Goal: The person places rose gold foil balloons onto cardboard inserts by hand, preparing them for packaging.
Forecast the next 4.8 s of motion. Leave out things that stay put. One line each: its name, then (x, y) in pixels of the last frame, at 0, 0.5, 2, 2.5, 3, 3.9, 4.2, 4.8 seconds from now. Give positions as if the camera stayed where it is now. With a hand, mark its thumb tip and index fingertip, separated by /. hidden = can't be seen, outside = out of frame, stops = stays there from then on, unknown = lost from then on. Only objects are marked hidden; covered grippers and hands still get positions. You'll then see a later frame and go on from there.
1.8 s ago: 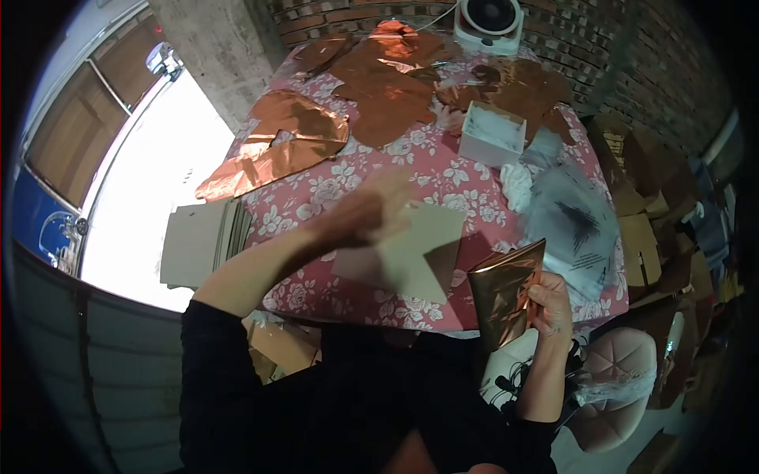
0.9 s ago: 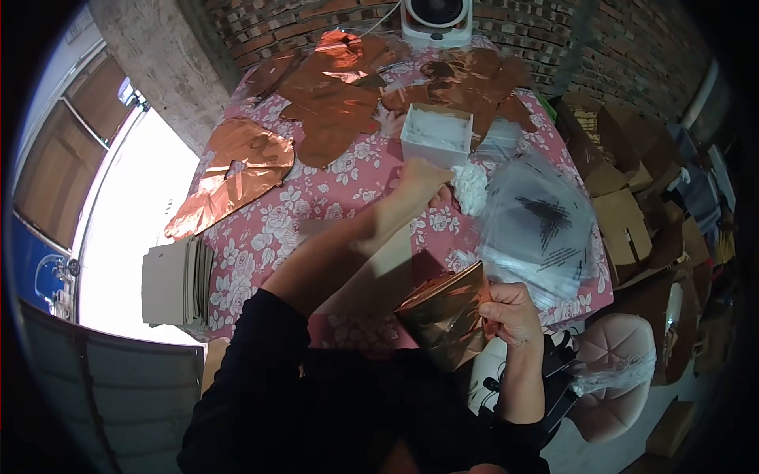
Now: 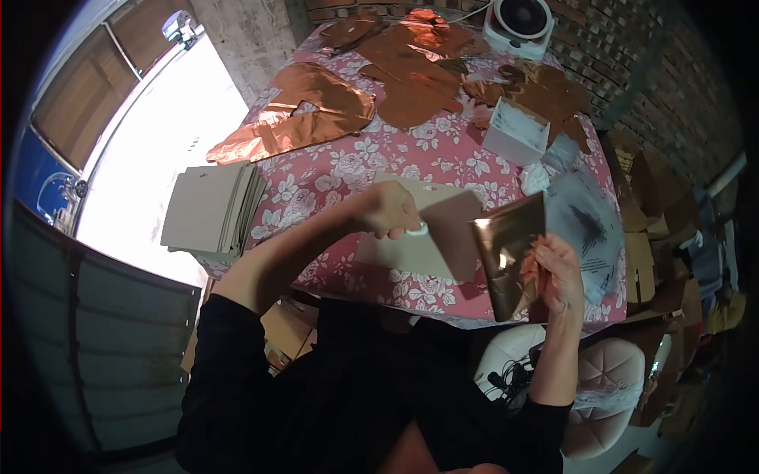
folded rose gold foil balloon: (512, 255) (419, 223) (432, 232) (461, 295) (469, 297) (481, 299) (568, 328) (641, 352)
cardboard insert with hang slot: (420, 231) (420, 231) (422, 228) (444, 287) (454, 289) (467, 293) (562, 315) (640, 348)
left hand: (417, 227)/(410, 229) (397, 218)/(387, 171) (414, 271)/(427, 202) (438, 333)/(455, 263) (445, 333)/(463, 264) (468, 322)/(472, 256) (521, 211)/(514, 195) (584, 257)/(590, 228)
right hand: (541, 244)/(537, 243) (428, 199)/(430, 201) (526, 291)/(481, 296) (459, 342)/(433, 332) (501, 332)/(460, 324) (473, 324)/(465, 323) (572, 351)/(563, 355) (630, 378)/(627, 368)

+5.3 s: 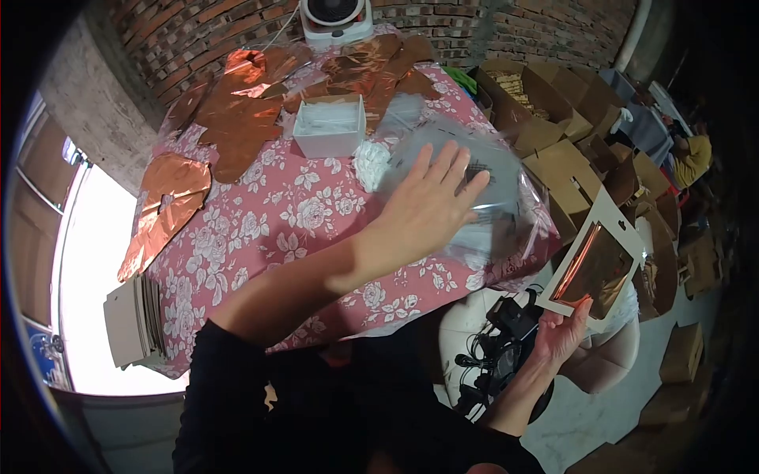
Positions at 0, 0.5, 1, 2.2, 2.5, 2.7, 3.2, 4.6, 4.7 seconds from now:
folded rose gold foil balloon: (595, 271) (550, 261) (511, 269) (472, 246) (474, 243) (471, 249) (472, 252) (389, 314) (391, 314)
cardboard insert with hang slot: (593, 263) (545, 250) (503, 256) (464, 236) (465, 233) (464, 237) (465, 243) (386, 310) (390, 308)
clear plastic bag with warning print: (484, 206) (275, 235) (227, 243) (283, 254) (209, 169) (188, 174) (263, 282) (274, 275) (274, 276)
left hand: (470, 214)/(482, 173) (266, 269)/(253, 249) (201, 238)/(194, 220) (237, 251)/(229, 250) (175, 178)/(173, 176) (141, 169)/(134, 158) (278, 338)/(268, 332) (298, 302)/(292, 299) (300, 301)/(293, 300)
right hand: (591, 302)/(583, 290) (552, 299)/(540, 283) (520, 307)/(505, 294) (485, 281)/(472, 271) (487, 280)/(473, 270) (486, 284)/(471, 273) (487, 290)/(475, 276) (416, 329)/(415, 332) (418, 329)/(418, 335)

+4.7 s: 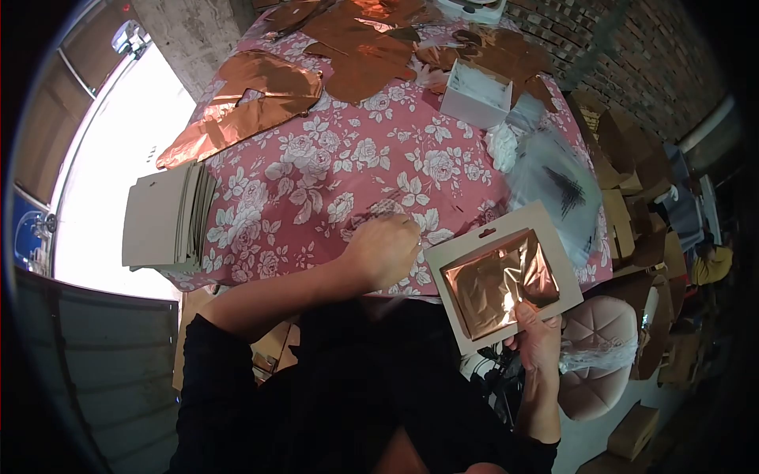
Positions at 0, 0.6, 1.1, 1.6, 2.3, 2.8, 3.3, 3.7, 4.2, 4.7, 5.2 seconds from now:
folded rose gold foil balloon: (500, 284) (459, 299) (464, 301) (455, 295) (445, 293) (431, 290) (418, 290) stops
cardboard insert with hang slot: (502, 278) (456, 292) (459, 295) (453, 289) (442, 285) (430, 283) (418, 283) stops
clear plastic bag with warning print: (389, 213) (388, 213) (389, 212) (385, 210) (379, 215) (369, 216) (364, 208) (364, 209) (364, 207) (373, 207) (370, 212)
left hand: (414, 247)/(404, 244) (426, 248)/(413, 246) (428, 249)/(417, 244) (429, 260)/(421, 249) (390, 294)/(385, 286) (367, 285)/(363, 279) (354, 290)/(349, 278) (363, 284)/(355, 276) (386, 261)/(384, 251) (392, 272)/(393, 256) (366, 282)/(366, 272)
right hand: (523, 304)/(516, 310) (486, 309)/(484, 309) (494, 311)/(489, 304) (483, 303)/(482, 301) (469, 301)/(466, 303) (450, 305)/(449, 308) (437, 307)/(435, 313) (436, 310)/(429, 316) (432, 309)/(431, 322) (436, 310)/(437, 311) (436, 309)/(433, 315)

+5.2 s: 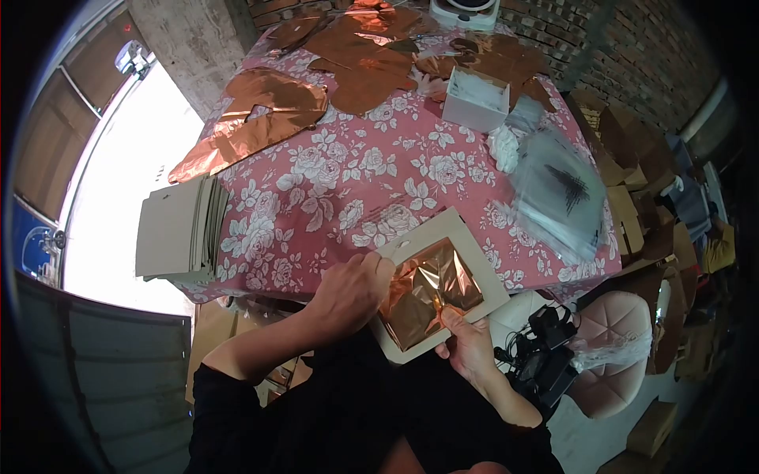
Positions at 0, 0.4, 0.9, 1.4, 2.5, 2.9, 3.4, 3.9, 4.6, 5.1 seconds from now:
folded rose gold foil balloon: (428, 294) (427, 295) (425, 294) (427, 307) (425, 302) (426, 302) (410, 313) (383, 335) (392, 349) (396, 346)
cardboard insert with hang slot: (427, 287) (427, 287) (426, 287) (428, 299) (425, 294) (427, 296) (407, 306) (384, 326) (393, 337) (398, 331)
clear plastic bag with warning print: (379, 217) (383, 216) (377, 217) (393, 215) (384, 223) (386, 231) (375, 241) (377, 251) (396, 267) (405, 263)
left hand: (379, 284)/(378, 274) (376, 292)/(377, 279) (335, 283)/(332, 295) (416, 280)/(430, 230) (391, 289)/(397, 267) (382, 286)/(374, 275) (344, 291)/(365, 293) (345, 310)/(356, 302) (358, 325)/(366, 318) (363, 329)/(372, 322)
right hand: (448, 308)/(445, 314) (445, 310)/(443, 315) (446, 309)/(444, 319) (449, 321)/(444, 325) (444, 317)/(439, 323) (445, 321)/(440, 326) (428, 331)/(419, 338) (427, 356)/(423, 350) (430, 313)/(427, 299) (437, 318)/(435, 304)

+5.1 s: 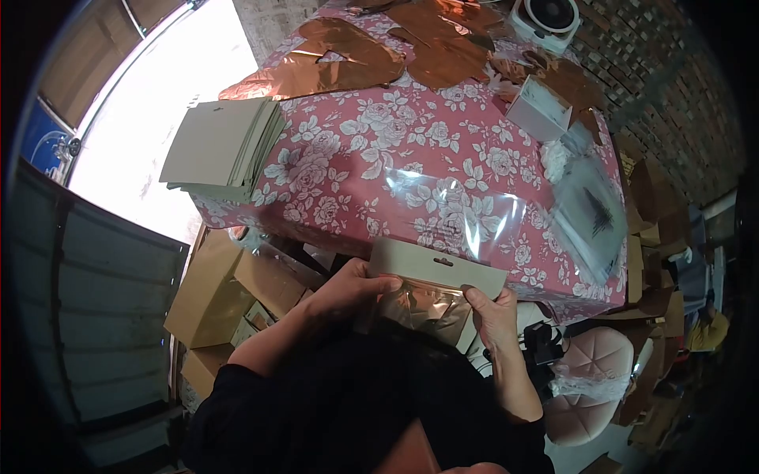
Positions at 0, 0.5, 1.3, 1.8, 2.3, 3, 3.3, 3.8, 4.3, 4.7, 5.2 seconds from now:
folded rose gold foil balloon: (422, 310) (424, 300) (455, 240) (453, 240) (451, 239) (447, 241) (446, 241) (446, 236) (456, 238) (503, 238) (502, 220)
cardboard insert with hang slot: (428, 296) (429, 289) (456, 231) (457, 232) (456, 231) (451, 230) (450, 228) (450, 224) (459, 226) (495, 237) (486, 211)
clear plastic bag with warning print: (448, 235) (435, 266) (454, 231) (457, 233) (455, 232) (451, 231) (450, 230) (449, 227) (458, 230) (497, 240) (488, 212)
left hand: (396, 286)/(404, 282) (389, 311)/(389, 317) (424, 241)/(430, 259) (430, 275)/(424, 239) (441, 288)/(463, 239) (453, 285)/(472, 236) (451, 287)/(475, 235) (450, 280)/(471, 227) (465, 288)/(482, 231) (454, 165)/(451, 169) (441, 150)/(441, 168)
right hand: (469, 292)/(469, 279) (459, 314)/(457, 307) (516, 288)/(474, 290) (470, 291)/(451, 289) (475, 290)/(453, 284) (459, 283)/(439, 293) (458, 282)/(439, 288) (451, 284)/(432, 290) (464, 288)/(447, 293) (542, 264)/(539, 261) (547, 235)/(544, 235)

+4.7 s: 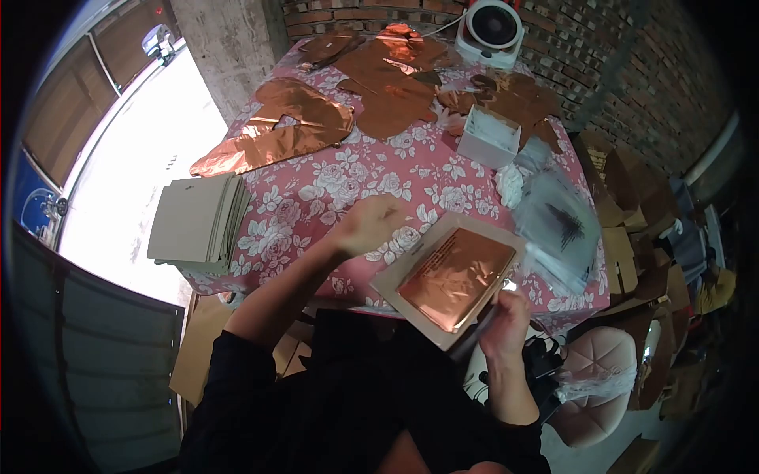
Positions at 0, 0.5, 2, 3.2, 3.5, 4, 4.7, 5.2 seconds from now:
folded rose gold foil balloon: (457, 278) (450, 264) (468, 259) (469, 262) (449, 251) (427, 270) stops
cardboard insert with hang slot: (448, 280) (434, 258) (453, 251) (455, 255) (439, 246) (429, 260) stops
clear plastic bag with warning print: (451, 282) (436, 259) (454, 253) (457, 256) (441, 248) (428, 264) stops
left hand: (402, 217)/(402, 220) (383, 209)/(387, 225) (400, 239)/(387, 252) (404, 233)/(406, 241) (390, 216)/(403, 196) (415, 264)/(424, 232) (430, 312)/(450, 275) (431, 308)/(451, 271)
right hand: (499, 296)/(495, 294) (501, 267)/(497, 268) (510, 273)/(504, 269) (511, 269)/(502, 260) (495, 274)/(486, 280) (441, 313)/(425, 320) (434, 315)/(418, 321) (435, 314)/(415, 317)

